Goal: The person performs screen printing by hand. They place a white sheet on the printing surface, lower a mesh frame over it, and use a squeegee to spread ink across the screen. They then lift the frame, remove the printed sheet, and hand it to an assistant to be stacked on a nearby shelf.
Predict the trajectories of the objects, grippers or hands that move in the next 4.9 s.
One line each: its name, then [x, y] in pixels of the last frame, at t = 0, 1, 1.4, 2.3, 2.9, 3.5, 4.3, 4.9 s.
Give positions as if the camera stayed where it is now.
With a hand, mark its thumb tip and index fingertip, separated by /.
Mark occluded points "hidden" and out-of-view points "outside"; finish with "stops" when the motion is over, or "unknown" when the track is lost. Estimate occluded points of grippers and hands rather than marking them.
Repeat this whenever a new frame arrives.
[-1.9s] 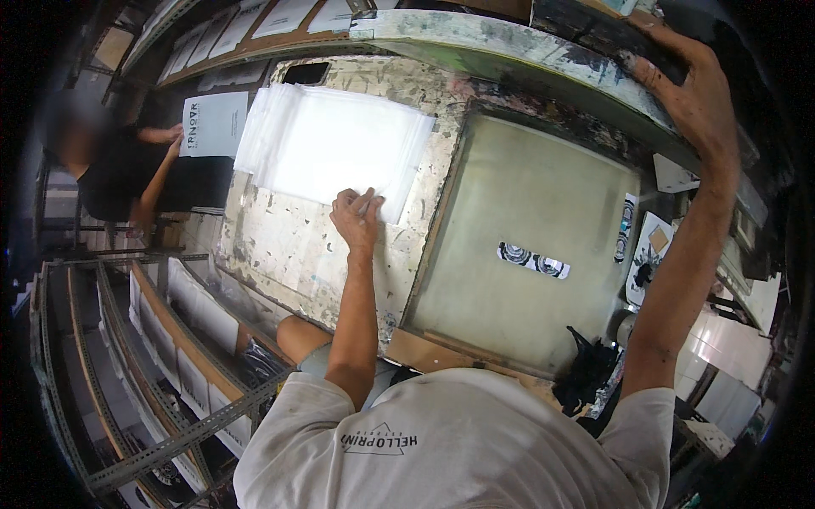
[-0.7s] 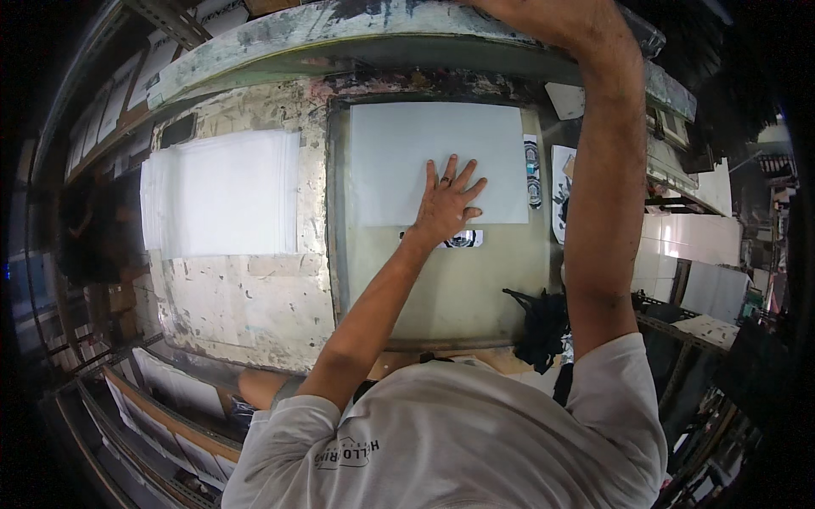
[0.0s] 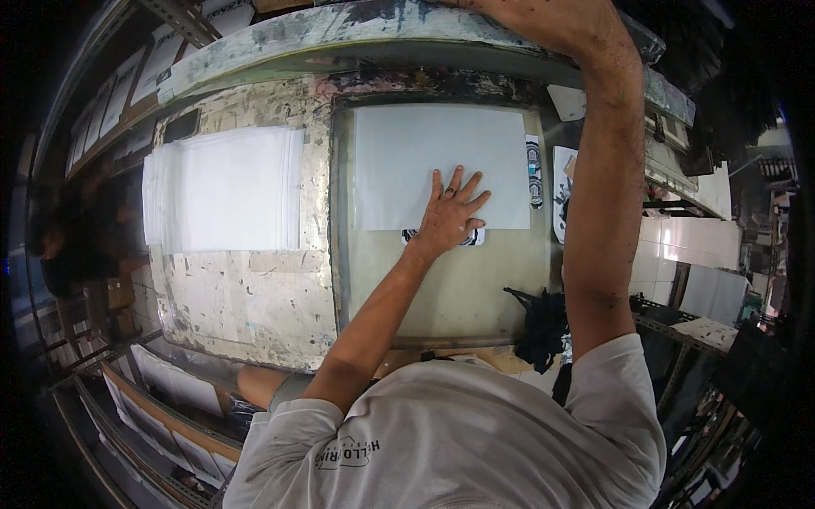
ink-stained mesh screen frame: [427, 36] [420, 162] [417, 165] [422, 161] [409, 89] [417, 54] [381, 44] [365, 35]
black ink-covered squeegee: hidden [454, 234] [448, 137] [456, 197] [494, 52] [481, 13] outside outside
white sheet: [441, 168] hidden hidden hidden [443, 188] [431, 173] [216, 270] [216, 270]
left hand: [484, 225]/[487, 194] [340, 271]/[298, 249] [346, 276]/[300, 254] [327, 271]/[289, 250] [321, 199]/[303, 195] [338, 207]/[340, 211] [394, 392]/[390, 360] [255, 398]/[253, 393]
right hand: outside [441, 237]/[426, 202] [444, 152]/[428, 114] [449, 202]/[424, 178] [447, 73]/[446, 17] [434, 5]/outside outside [476, 4]/outside

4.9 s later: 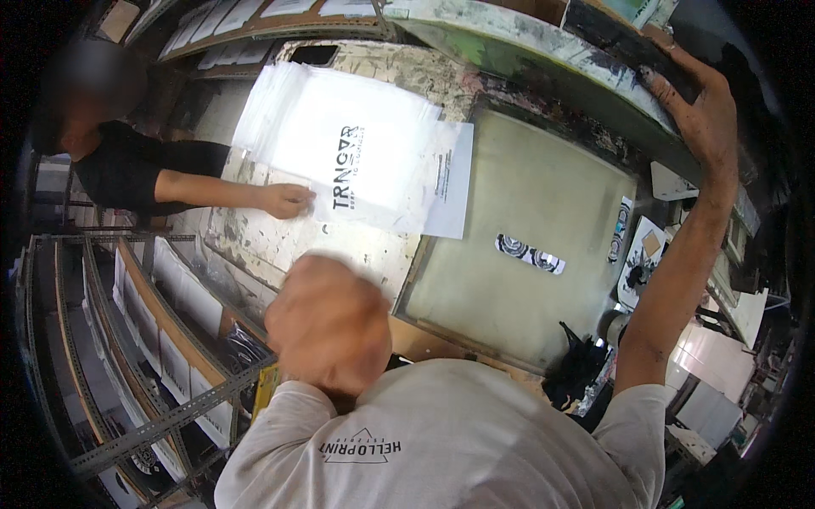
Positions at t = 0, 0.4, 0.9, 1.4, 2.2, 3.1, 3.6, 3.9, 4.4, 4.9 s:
ink-stained mesh screen frame: [554, 57] [555, 53] [551, 48] [575, 57] [612, 75] [608, 78] [565, 148] [541, 184] stops
black ink-covered squeegee: [630, 48] [647, 66] [641, 58] [643, 61] [657, 58] [632, 119] [614, 153] [562, 235] [554, 197] [582, 119]
white sheet: hidden hidden [342, 128] [443, 175] [550, 192] [552, 193] [555, 217] hidden hidden hidden
left hand: [374, 314]/[388, 305] [430, 194]/[423, 178] [368, 178]/[364, 173] [472, 221]/[472, 195] [571, 254]/[582, 227] [558, 252]/[568, 225] [447, 172]/[401, 121] [428, 242]/[396, 201] [432, 257]/[394, 216] [434, 256]/[393, 215]
right hand: [647, 79]/[665, 50] [650, 86]/[670, 55] [650, 83]/[669, 53] [638, 78]/[657, 49] [638, 61]/[650, 43] [636, 63]/[649, 45] [606, 184]/[620, 134] [556, 239]/[556, 206] [546, 209]/[547, 168] [567, 120]/[561, 95]

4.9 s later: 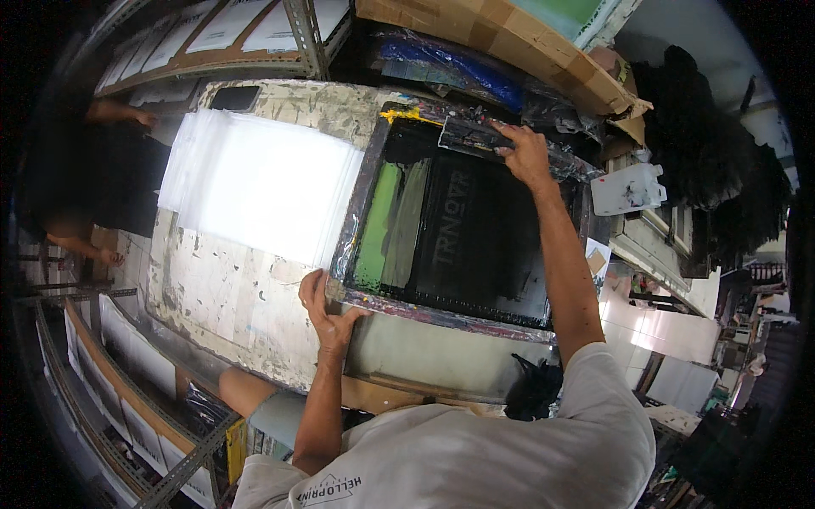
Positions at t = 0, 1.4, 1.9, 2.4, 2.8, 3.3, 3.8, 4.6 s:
ink-stained mesh screen frame: [471, 223] [558, 154] [525, 127] [523, 120] [517, 114] [545, 129] [579, 144] [564, 148]
black ink-covered squeegee: [516, 146] [614, 143] [616, 130] [609, 120] [601, 115] [612, 126] [628, 127] [617, 131]
white sheet: hidden [489, 234] [391, 217] [156, 315] [156, 315] [156, 315] hidden hidden
white sheet: hidden hidden hidden [273, 189] [271, 188] [409, 219] [488, 232] [490, 236]
left hand: [374, 311]/[327, 274] [401, 251]/[393, 254] [289, 249]/[291, 251] [302, 236]/[290, 225] [284, 219]/[278, 220] [438, 258]/[444, 232] [507, 281]/[519, 261] [494, 282]/[506, 253]
right hand: [499, 149]/[492, 123] [566, 142]/[592, 92] [581, 131]/[601, 88] [581, 135]/[604, 94] [579, 135]/[605, 89] [585, 129]/[609, 89] [595, 131]/[611, 94] [578, 137]/[601, 91]

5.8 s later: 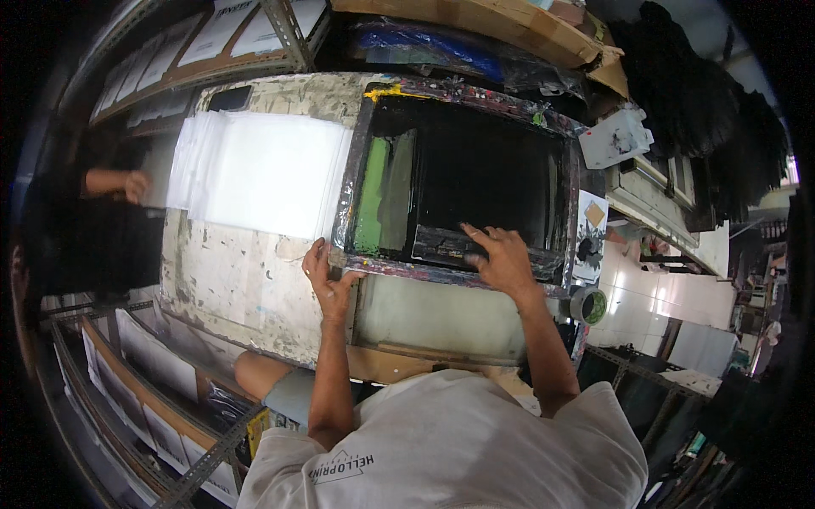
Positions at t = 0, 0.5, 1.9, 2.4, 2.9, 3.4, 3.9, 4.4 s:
ink-stained mesh screen frame: [461, 185] [456, 182] [481, 99] [476, 115] [462, 164] [461, 160] [461, 184] [458, 187]
black ink-covered squeegee: [486, 252] [493, 134] [564, 81] [554, 104] [516, 205] [517, 194] [490, 240] [488, 188]
left hand: [363, 271]/[329, 242] [368, 277]/[330, 248] [393, 216]/[376, 210] [334, 192]/[310, 173] [351, 222]/[308, 189] [353, 214]/[312, 184] [367, 272]/[329, 240] [372, 277]/[330, 248]
right hand: [471, 257]/[464, 225] [486, 145]/[479, 110] [532, 101]/[546, 55] [531, 128]/[543, 76] [506, 234]/[514, 180] [513, 229]/[518, 174] [485, 240]/[476, 213] [481, 202]/[473, 163]

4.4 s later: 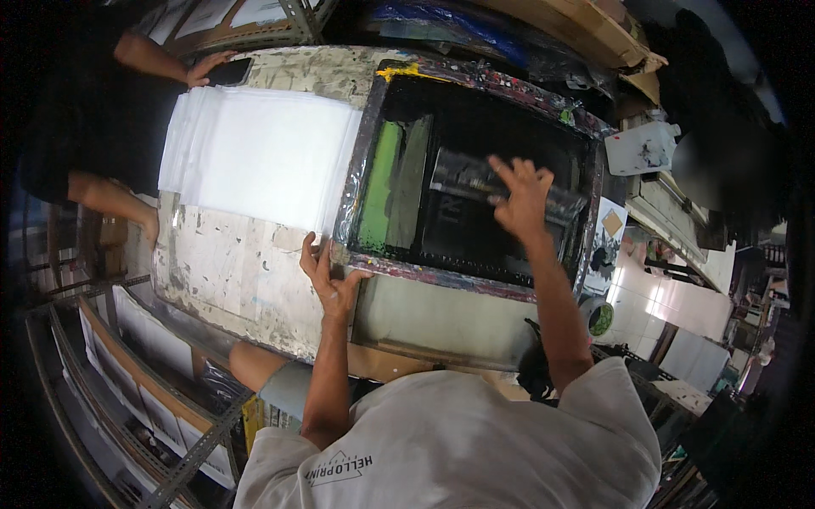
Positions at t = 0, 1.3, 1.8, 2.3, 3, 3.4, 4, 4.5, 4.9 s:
ink-stained mesh screen frame: [474, 181] [511, 162] [518, 167] [493, 149] [465, 180] [483, 180] [496, 180] [494, 172] [487, 175]
black ink-covered squeegee: [507, 186] [521, 88] stops
white sheet: [523, 219] [523, 219] [488, 220] [374, 212] [240, 252] [240, 252] [240, 252] hidden hidden
black rag: [535, 366] [535, 366] [535, 366] [535, 366] [535, 366] [550, 357] [519, 311] [505, 309] [494, 306]
left hand: [375, 272]/[331, 239] [320, 178]/[272, 152] [406, 211]/[395, 197] [280, 225]/[265, 208] [388, 228]/[313, 178] [373, 233]/[311, 193] [378, 250]/[292, 191] [377, 261]/[298, 205] [376, 265]/[296, 212]
right hand: [496, 199]/[492, 157] [596, 254]/[597, 203] [591, 251]/[596, 201] [599, 254]/[602, 197] [578, 272]/[582, 231] [545, 349]/[569, 331] [519, 301]/[519, 291] [469, 207]/[471, 204] [461, 211]/[467, 206]

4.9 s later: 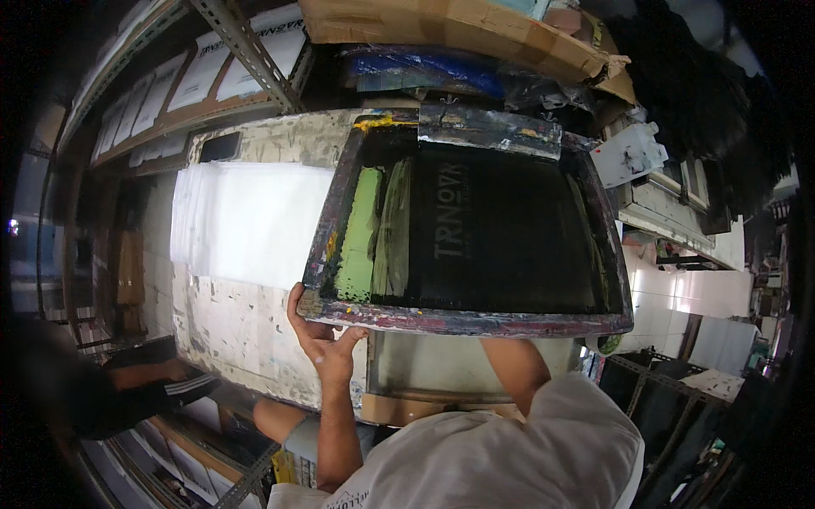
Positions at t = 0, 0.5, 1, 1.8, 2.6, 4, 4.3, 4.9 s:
ink-stained mesh screen frame: [469, 227] [477, 230] [488, 209] [478, 155] [516, 167] [487, 227] [466, 228] [466, 223]
white sheet: [259, 224] [259, 224] [259, 224] [278, 221] [439, 224] hidden hidden hidden
black rag: [499, 345] [486, 344] [561, 380] [557, 394] stops
left hand: [373, 326]/[297, 283] [369, 318]/[297, 277] [347, 243]/[269, 211] [312, 272]/[302, 265] [464, 255]/[469, 226] [339, 286]/[291, 252] [376, 322]/[323, 295] [387, 323]/[338, 292]
right hand: [461, 255]/[466, 249] [494, 288]/[491, 276] [548, 377]/[572, 359] [624, 220]/[671, 181] [616, 224]/[664, 172] [581, 323]/[612, 284] [520, 230]/[533, 180] [491, 150]/[481, 128]

